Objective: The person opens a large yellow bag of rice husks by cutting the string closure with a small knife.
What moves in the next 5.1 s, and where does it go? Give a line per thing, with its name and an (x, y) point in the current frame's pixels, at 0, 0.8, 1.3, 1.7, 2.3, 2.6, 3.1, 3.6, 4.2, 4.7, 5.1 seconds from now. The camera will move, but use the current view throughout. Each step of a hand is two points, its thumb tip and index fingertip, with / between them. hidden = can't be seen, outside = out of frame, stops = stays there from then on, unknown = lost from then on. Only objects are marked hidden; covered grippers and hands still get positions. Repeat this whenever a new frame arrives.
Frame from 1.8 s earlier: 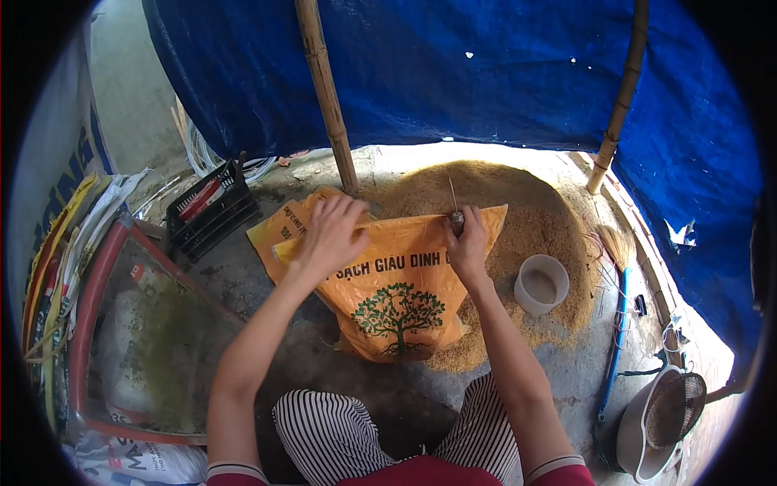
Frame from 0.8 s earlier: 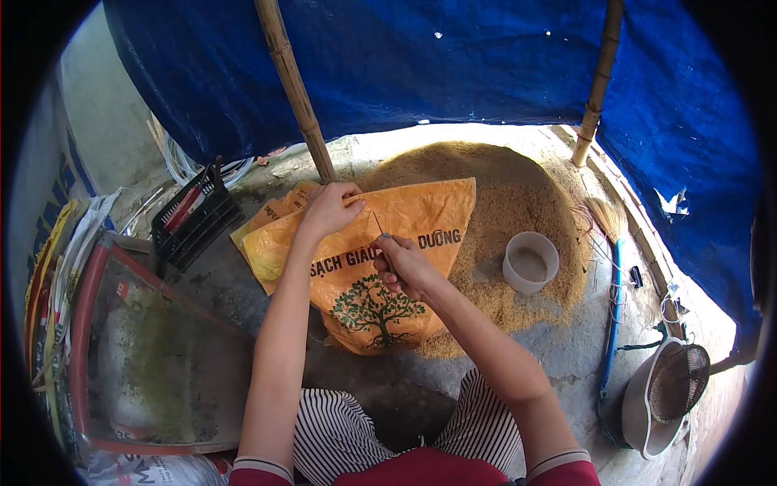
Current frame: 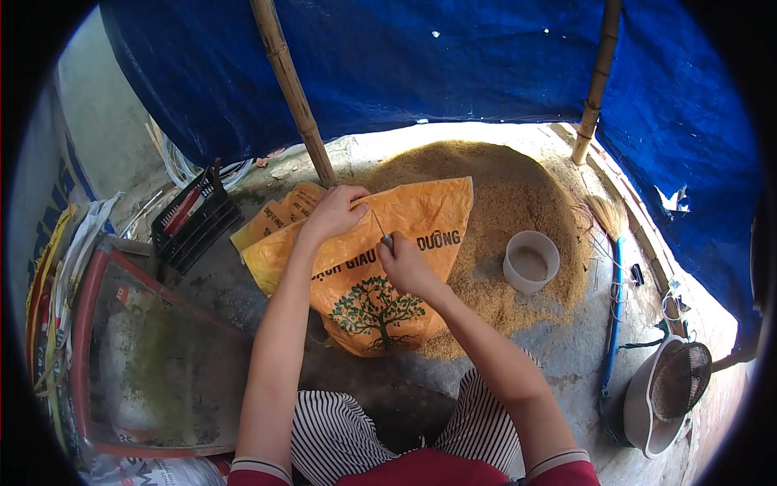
left hand: (370, 208)/(366, 202) (363, 210)/(365, 206) (362, 208)/(366, 203) (375, 211)/(376, 204) (366, 203)/(378, 211) (352, 208)/(357, 220) (343, 208)/(338, 207) (340, 209)/(337, 207) (357, 198)/(355, 194) (344, 207)/(341, 205) (345, 202)/(342, 201)
right hand: (379, 246)/(383, 248) (372, 241)/(375, 254) (379, 227)/(375, 239) (378, 220)/(376, 233) (364, 256)/(373, 263) (365, 258)/(370, 262) (365, 256)/(371, 249) (365, 251)/(367, 253) (369, 257)/(375, 252) (369, 253)/(375, 250) (373, 249)/(372, 245)

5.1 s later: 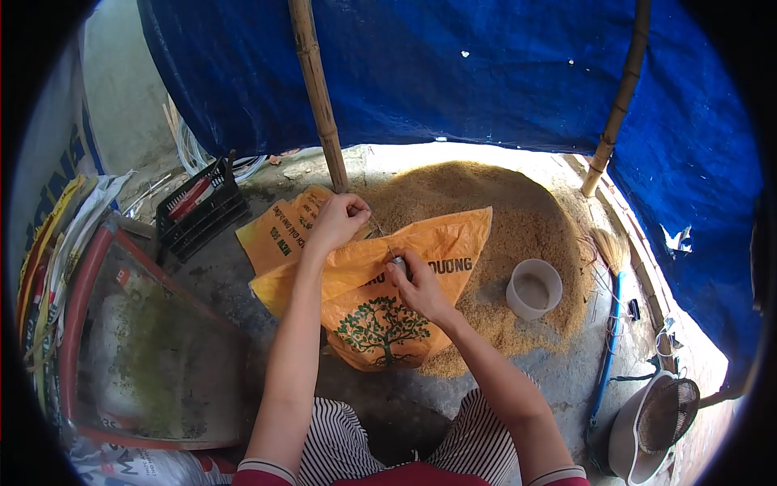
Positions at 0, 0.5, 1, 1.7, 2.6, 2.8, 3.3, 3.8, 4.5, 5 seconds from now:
left hand: (367, 214)/(363, 213) (358, 218)/(355, 217) (354, 197)/(360, 201) (392, 235)/(382, 227) (385, 221)/(376, 218) (384, 223)/(379, 217) (392, 220)/(384, 219) (384, 215)/(375, 215) (379, 217)/(375, 214) (379, 217)/(377, 208)
right hand: (392, 265)/(390, 260) (396, 262)/(391, 259) (399, 256)/(386, 263) (395, 256)/(395, 260) (397, 258)/(394, 265) (404, 251)/(393, 259) (399, 253)/(390, 264) (401, 265)/(409, 262) (396, 263)/(388, 271) (406, 255)/(399, 261)

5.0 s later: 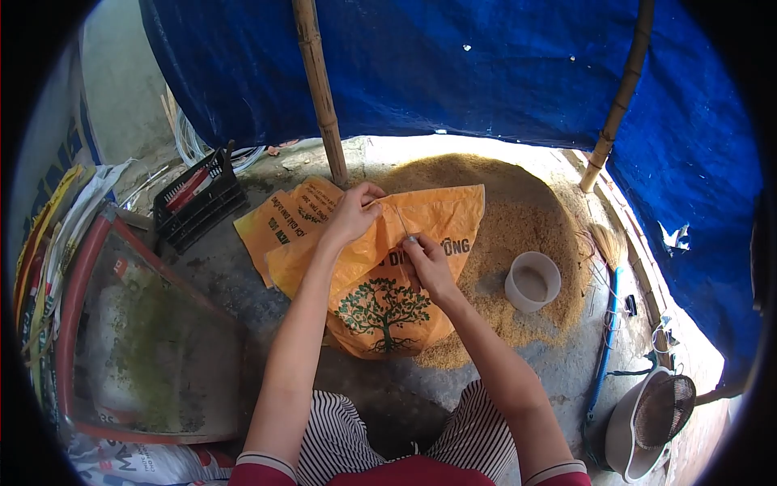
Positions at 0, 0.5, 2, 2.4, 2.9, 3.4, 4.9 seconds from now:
small knife: (409, 239) (416, 245) (436, 230) (411, 231) (428, 226) stops
left hand: (382, 205)/(379, 196) (384, 211)/(384, 200) (393, 227)/(397, 209) (392, 228)/(394, 203) stops
right hand: (409, 242)/(402, 249) (416, 247)/(412, 249) (415, 229)/(415, 236) (402, 232)/(409, 227) (413, 228)/(412, 229) (408, 225)/(414, 226) (403, 228)/(408, 235)

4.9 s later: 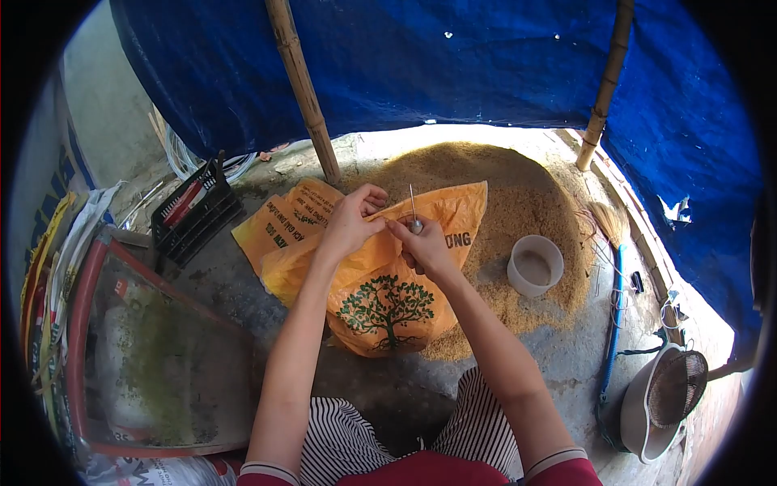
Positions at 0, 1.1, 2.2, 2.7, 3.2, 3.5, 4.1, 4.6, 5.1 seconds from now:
left hand: (383, 221)/(382, 198) (385, 223)/(384, 200) (393, 227)/(396, 218) (394, 224)/(394, 218) (393, 227)/(397, 216) (393, 226)/(396, 216) (390, 217)/(388, 214) stops
right hand: (394, 223)/(400, 230) (401, 222)/(402, 230) (405, 220)/(409, 229) (406, 220)/(408, 230) (408, 219)/(408, 226) (407, 219)/(405, 227) (406, 215)/(408, 228) (387, 219)/(388, 220) (406, 214)/(404, 222)

